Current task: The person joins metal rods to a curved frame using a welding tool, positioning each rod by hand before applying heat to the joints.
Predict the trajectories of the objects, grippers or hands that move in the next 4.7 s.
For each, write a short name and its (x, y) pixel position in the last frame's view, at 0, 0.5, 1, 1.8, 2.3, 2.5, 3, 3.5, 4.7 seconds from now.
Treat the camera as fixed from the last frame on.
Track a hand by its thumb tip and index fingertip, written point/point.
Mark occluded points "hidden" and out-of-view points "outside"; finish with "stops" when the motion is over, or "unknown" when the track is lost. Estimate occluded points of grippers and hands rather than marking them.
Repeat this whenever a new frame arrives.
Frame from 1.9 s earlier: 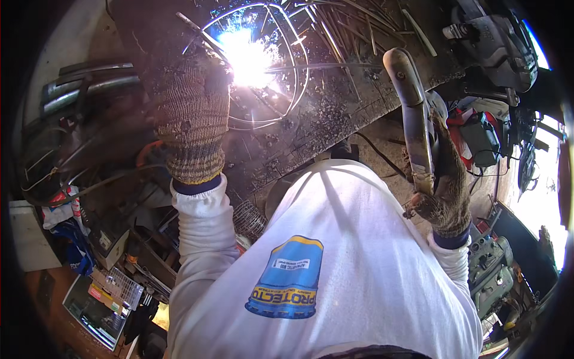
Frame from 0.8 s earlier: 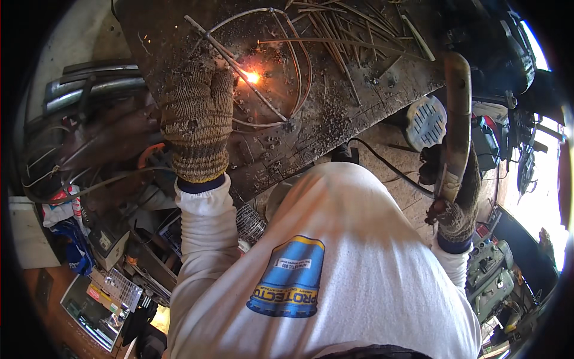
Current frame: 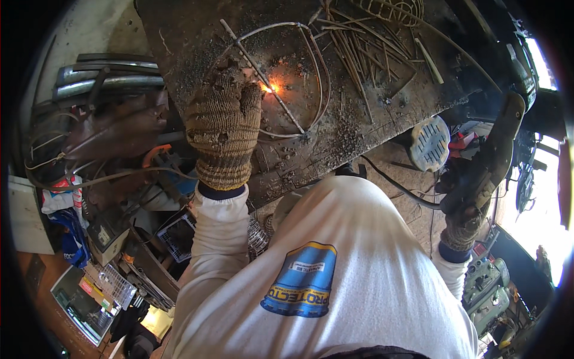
welding electrode holder: (491, 157) (497, 163) (499, 163) (496, 172) (494, 167) (495, 168) (497, 159) (496, 121) (484, 101)
left hand: (259, 87)/(246, 68) (240, 90)/(227, 76) (246, 100)/(239, 83) (259, 89)/(242, 70) (256, 91)/(249, 72) (257, 90)/(248, 72) (297, 120)/(280, 98) (359, 89)/(361, 77) (338, 81)/(321, 73)
right hand: (473, 214)/(470, 159) (482, 216)/(477, 160) (485, 203)/(484, 159) (482, 212)/(476, 166) (482, 208)/(471, 161) (482, 210)/(471, 160) (485, 204)/(475, 152) (490, 162)/(479, 120) (483, 144)/(466, 104)

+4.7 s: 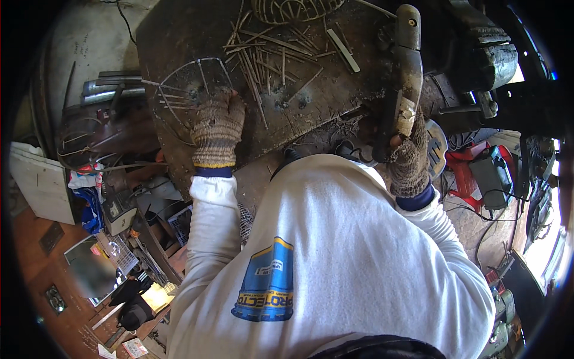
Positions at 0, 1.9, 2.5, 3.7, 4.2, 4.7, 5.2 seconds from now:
welding electrode holder: (406, 76) (399, 69) (399, 67) (370, 84) (360, 108) (398, 232) (405, 277)
left hand: (238, 96)/(231, 91) (262, 94)/(246, 86) (237, 103)/(236, 97) (243, 155)/(247, 144) (249, 151)/(244, 141) (252, 151)/(249, 140) (248, 136)/(239, 124)
right hand: (393, 136)/(390, 89) (389, 135)/(384, 90) (387, 136)/(387, 86) (359, 152)/(365, 106) (339, 163)/(367, 113) (353, 261)/(381, 219) (383, 281)/(402, 271)

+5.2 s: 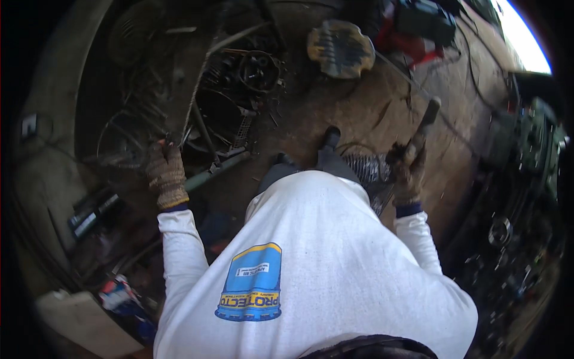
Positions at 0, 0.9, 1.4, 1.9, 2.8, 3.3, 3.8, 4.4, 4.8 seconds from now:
welding electrode holder: (419, 136) (420, 144) (432, 156) (420, 151) (406, 37) (283, 45) (226, 35) (239, 43) (224, 53)
short metal rod: hidden hidden hidden hidden (107, 197) (122, 168) (129, 164) stops
left hand: (174, 141)/(165, 140) (275, 130)/(268, 129) (270, 118)/(262, 123) (296, 128)/(290, 128) (103, 205)/(103, 205) (124, 171)/(118, 169) stops
right hand: (400, 158)/(414, 137) (417, 142)/(428, 139) (429, 152)/(439, 154) (417, 161)/(411, 151) (404, 73)/(386, 36) (279, 118)/(290, 58) (231, 104)/(240, 69) (248, 100)/(260, 71) (230, 108)/(241, 70)

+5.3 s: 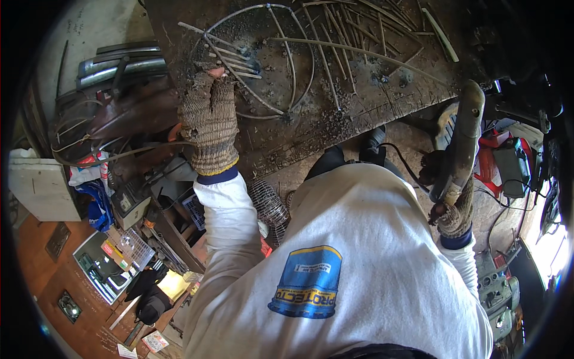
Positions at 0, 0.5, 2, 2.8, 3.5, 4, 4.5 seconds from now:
welding electrode holder: (463, 142) (460, 138) (455, 137) (454, 136) (453, 135) stops
right hand: (438, 209)/(450, 152) (439, 208)/(445, 149) (433, 214)/(455, 139) stops

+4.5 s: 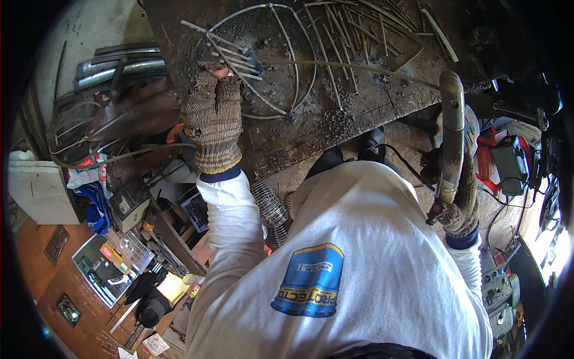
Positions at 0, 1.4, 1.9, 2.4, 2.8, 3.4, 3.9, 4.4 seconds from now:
welding electrode holder: (451, 136) (420, 121) (419, 120) (416, 121) (413, 121) (430, 118) (421, 115) (418, 114)
left hand: (228, 78)/(225, 66) (230, 80)/(228, 64) (214, 81)/(217, 62) (222, 81)/(223, 64) (231, 80)/(220, 65) (237, 75)/(230, 62) (231, 80)/(221, 63) (233, 81)/(219, 61)
right hand: (436, 213)/(454, 138) (414, 207)/(442, 122) (410, 204)/(440, 121) (407, 210)/(439, 121) (405, 203)/(439, 123) (415, 184)/(448, 115) (409, 204)/(443, 120) (410, 203)/(439, 121)

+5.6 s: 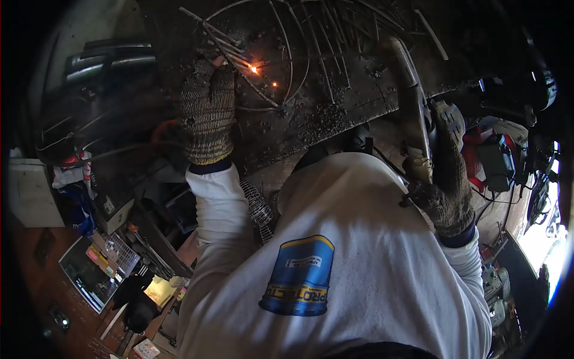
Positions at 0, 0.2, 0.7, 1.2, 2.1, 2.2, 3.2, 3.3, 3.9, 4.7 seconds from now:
welding electrode holder: (413, 106) (411, 106) (406, 104) (421, 107) (402, 105) (401, 105) (405, 107) (406, 107) (448, 113) (497, 123)
short metal rod: (238, 64) (237, 64) hidden hidden hidden hidden (236, 65) (236, 65) (236, 65) (229, 73)
left hand: (225, 70)/(223, 56) (224, 70)/(222, 57) (223, 73)/(215, 59) (227, 73)/(224, 59) (219, 74)/(215, 58) (218, 73)/(213, 58) (224, 70)/(220, 57) (224, 70)/(219, 56) (230, 68)/(221, 60) (225, 74)/(214, 67)
right hand: (407, 186)/(432, 115) (405, 191)/(429, 115) (397, 187)/(429, 117) (410, 168)/(426, 114) (394, 188)/(429, 116) (394, 190)/(429, 118) (400, 191)/(425, 119) (401, 192)/(425, 119) (438, 200)/(445, 123) (478, 193)/(471, 124)

